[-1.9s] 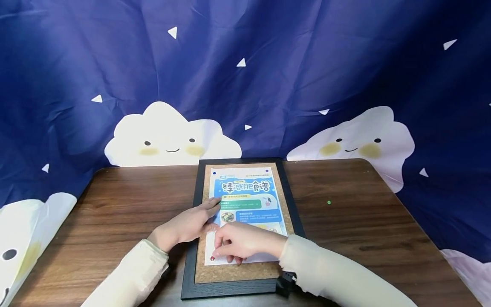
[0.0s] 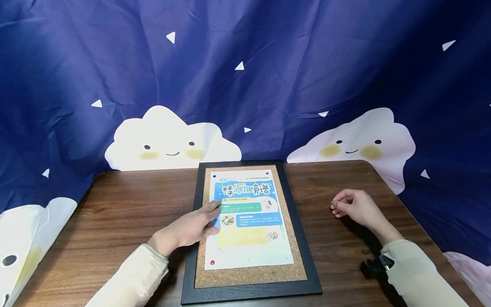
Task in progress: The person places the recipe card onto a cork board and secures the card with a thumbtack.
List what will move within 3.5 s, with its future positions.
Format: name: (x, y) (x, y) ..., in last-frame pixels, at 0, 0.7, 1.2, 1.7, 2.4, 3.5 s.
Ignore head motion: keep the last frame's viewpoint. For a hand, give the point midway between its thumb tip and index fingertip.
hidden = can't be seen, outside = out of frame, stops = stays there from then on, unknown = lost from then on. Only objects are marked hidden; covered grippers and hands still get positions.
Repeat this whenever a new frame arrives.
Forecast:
green thumbtack: (332, 206) (320, 213) (307, 223) (298, 240) (288, 256) (287, 258)
right hand: (338, 204) (326, 208) (313, 219) (302, 235) (294, 258) (290, 258)

